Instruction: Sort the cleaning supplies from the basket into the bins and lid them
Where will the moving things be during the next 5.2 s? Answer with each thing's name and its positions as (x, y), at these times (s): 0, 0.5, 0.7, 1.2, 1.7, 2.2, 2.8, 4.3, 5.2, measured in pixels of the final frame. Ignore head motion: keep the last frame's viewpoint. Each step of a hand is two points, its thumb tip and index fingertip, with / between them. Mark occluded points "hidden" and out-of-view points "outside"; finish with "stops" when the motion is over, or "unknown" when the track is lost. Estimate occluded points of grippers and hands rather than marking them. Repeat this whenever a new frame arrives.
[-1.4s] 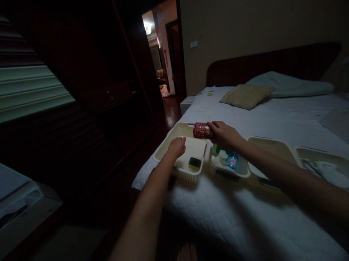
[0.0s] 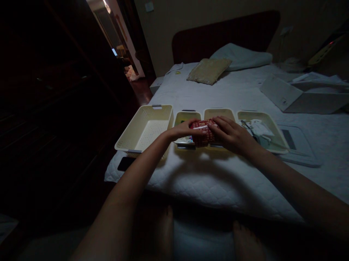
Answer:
red patterned canister: (204, 133) (200, 127) (201, 129) (205, 133) (209, 127) (211, 123) (202, 130) (203, 125) (201, 124)
left hand: (205, 132)/(204, 123) (201, 131)/(200, 118) (198, 134)/(197, 118) (199, 140)/(202, 122) (204, 129)/(201, 117) (206, 117)/(208, 118) (201, 125)/(201, 118) (203, 122)/(201, 120) (196, 118)/(198, 117)
right hand: (218, 135)/(206, 125) (216, 133)/(204, 121) (214, 135)/(208, 116) (205, 149)/(205, 124) (207, 139)/(213, 123) (212, 134)/(220, 117) (209, 130)/(209, 126) (205, 138)/(210, 124) (211, 128)/(217, 120)

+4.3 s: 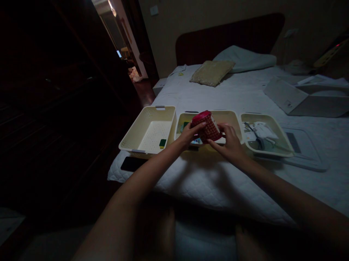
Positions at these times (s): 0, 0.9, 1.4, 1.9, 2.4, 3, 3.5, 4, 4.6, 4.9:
red patterned canister: (207, 127) (204, 126) (209, 136) (209, 139) (209, 141) (216, 138) (216, 138) (212, 131) (217, 131) (218, 131)
left hand: (207, 124)/(205, 121) (200, 120)/(201, 118) (206, 124)/(210, 129) (206, 126)/(210, 131) (208, 128)/(212, 133) (216, 141)/(213, 132) (218, 142)/(212, 131) (206, 128)/(209, 130) (207, 125)/(212, 131) (210, 127)/(214, 132)
right hand: (208, 140)/(214, 126) (215, 130)/(220, 122) (220, 122)/(218, 119) (216, 127)/(214, 124) (216, 130)/(214, 126) (222, 127)/(220, 129) (222, 125)/(220, 127) (223, 122)/(218, 124) (229, 119)/(218, 123) (229, 120)/(219, 120)

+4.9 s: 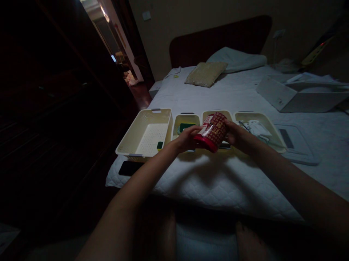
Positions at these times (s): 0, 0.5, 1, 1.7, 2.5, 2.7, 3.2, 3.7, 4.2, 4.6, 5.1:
red patterned canister: (213, 131) (218, 135) (215, 134) (212, 134) (219, 126) (222, 124) (224, 123) (222, 127) (216, 133) (219, 137) (219, 137)
left hand: (204, 128)/(209, 133) (212, 138)/(212, 136) (212, 140)/(212, 135) (208, 140)/(209, 136) (220, 136)/(213, 127) (221, 135)/(216, 122) (223, 135)/(218, 123) (220, 144)/(213, 147) stops
right hand: (222, 120)/(213, 121) (221, 123)/(214, 122) (224, 120)/(216, 121) (218, 128)/(214, 126) (217, 122)/(219, 115) (218, 124)/(227, 108) (219, 126)/(227, 113) (218, 131)/(222, 117) (215, 138)/(215, 125) (218, 140)/(218, 131) (219, 142)/(218, 132)

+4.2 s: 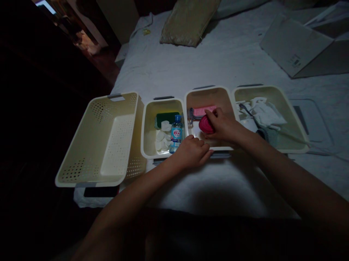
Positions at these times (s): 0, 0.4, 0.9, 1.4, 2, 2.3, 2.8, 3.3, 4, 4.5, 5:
red patterned canister: (207, 125) (210, 131) (211, 132) (214, 133) stops
green and yellow sponge: (129, 154) (129, 154) (129, 154) (129, 154) (129, 154) (129, 154) (128, 157) (135, 151) (132, 150) (126, 115) (195, 111)
left hand: (213, 151)/(203, 152) (214, 152)/(203, 151) (213, 152)/(204, 149) (198, 138)/(195, 136) (123, 150)/(124, 144) (101, 159)/(104, 153) (104, 155)/(105, 148) (113, 150)/(113, 143) (115, 151)/(115, 146) (114, 140)/(113, 133) (189, 132)/(178, 108)
right hand: (206, 134)/(205, 113) (210, 137)/(209, 122) (210, 139)/(209, 123) (207, 133)/(209, 126) (143, 154)/(144, 137) (120, 157)/(119, 144) (119, 155)/(123, 149) (131, 155)/(132, 148) (128, 150)/(128, 146) (111, 128)/(122, 106) (185, 110)/(188, 109)

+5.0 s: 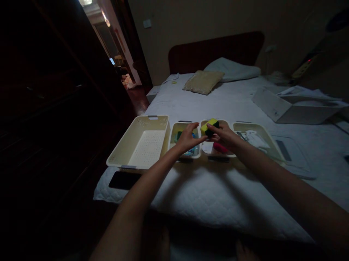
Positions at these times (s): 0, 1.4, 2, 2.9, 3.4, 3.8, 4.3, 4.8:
green and yellow sponge: (210, 128) (224, 141) (220, 142) (221, 149) (220, 136) (217, 137) (221, 142) (234, 140)
left hand: (206, 137)/(201, 125) (220, 139)/(215, 135) (218, 137)/(212, 134) (220, 142)/(215, 139) (217, 140)/(213, 137) (214, 137)/(208, 134) (217, 142)/(213, 138) (231, 140)/(226, 137)
right hand: (206, 125)/(207, 126) (228, 140)/(227, 141) (226, 145)/(227, 145) (224, 141)/(220, 140) (225, 136)/(229, 135) (222, 141)/(224, 141) (225, 139)/(222, 133) (236, 139)/(237, 135)

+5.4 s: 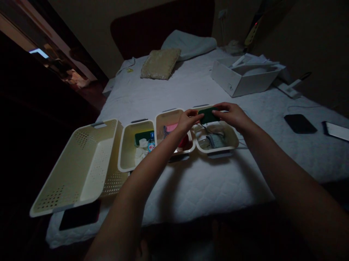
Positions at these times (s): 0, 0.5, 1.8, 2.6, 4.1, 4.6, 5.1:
left hand: (204, 114)/(199, 112) (203, 114)/(200, 110) (201, 122)/(203, 120) (197, 115)/(198, 115) (149, 166)/(149, 163) (159, 151)/(158, 149) (186, 130)/(183, 128)
right hand: (211, 112)/(212, 109) (209, 113)/(207, 109) (209, 119)/(208, 117) (211, 109)/(211, 110) (168, 152)/(171, 149) (176, 147)/(176, 141) (227, 119)/(226, 109)

